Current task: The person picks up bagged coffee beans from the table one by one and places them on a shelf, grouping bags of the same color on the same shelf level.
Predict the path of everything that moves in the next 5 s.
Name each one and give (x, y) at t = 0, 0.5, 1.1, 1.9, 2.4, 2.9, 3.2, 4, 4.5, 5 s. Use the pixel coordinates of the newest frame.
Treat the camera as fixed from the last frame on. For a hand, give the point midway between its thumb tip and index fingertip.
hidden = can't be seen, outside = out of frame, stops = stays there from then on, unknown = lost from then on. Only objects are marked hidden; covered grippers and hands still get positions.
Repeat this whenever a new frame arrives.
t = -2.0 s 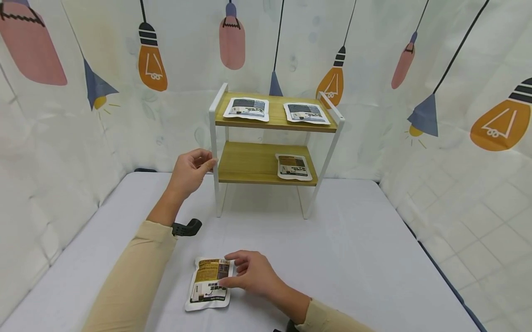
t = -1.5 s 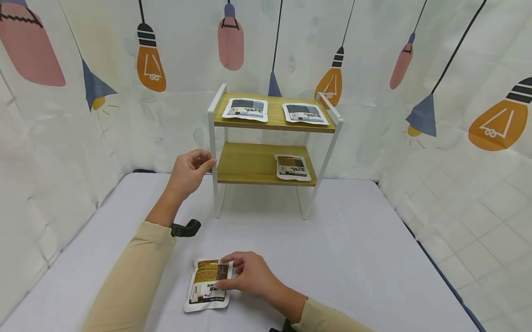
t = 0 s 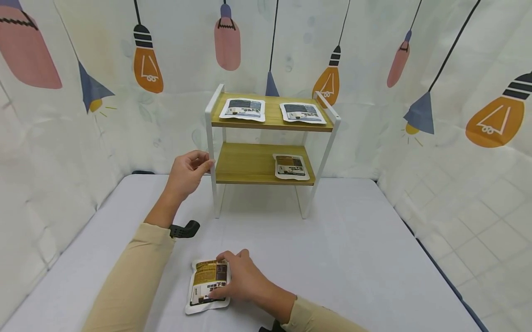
white coffee bag with yellow-brown label: (209, 284) (209, 285) (208, 285) (208, 284) (209, 284) (209, 284) (209, 283) (211, 281) (214, 278) (220, 270)
right hand: (202, 282) (200, 281) (198, 282) (197, 282) (197, 282) (196, 281) (196, 281) (199, 278) (203, 273) (209, 266)

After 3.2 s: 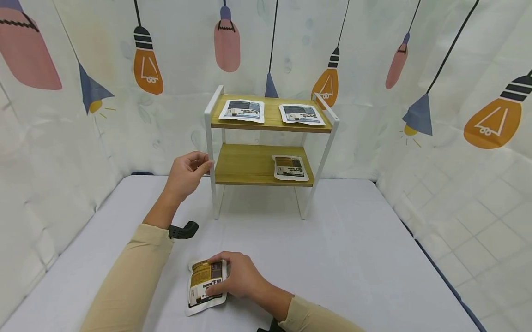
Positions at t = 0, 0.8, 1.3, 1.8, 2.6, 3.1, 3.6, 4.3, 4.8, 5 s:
white coffee bag with yellow-brown label: (208, 284) (210, 282) (213, 278) (219, 271) (228, 251) (233, 239) (236, 228) (238, 215) (238, 205) (238, 200)
right hand: (195, 282) (198, 279) (202, 274) (208, 266) (221, 248) (226, 236) (230, 225) (234, 211) (234, 202) (234, 198)

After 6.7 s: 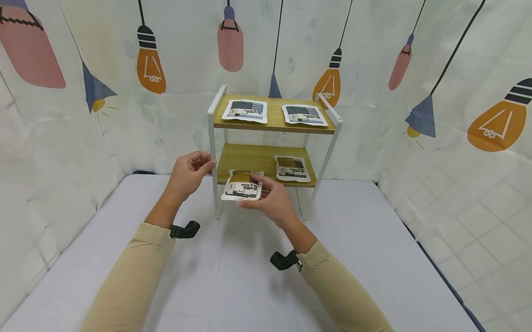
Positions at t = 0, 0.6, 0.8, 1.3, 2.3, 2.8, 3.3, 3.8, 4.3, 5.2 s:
white coffee bag with yellow-brown label: (243, 185) (243, 182) (243, 180) (242, 176) (242, 170) stops
right hand: (236, 189) (236, 187) (236, 185) (236, 182) (234, 179) stops

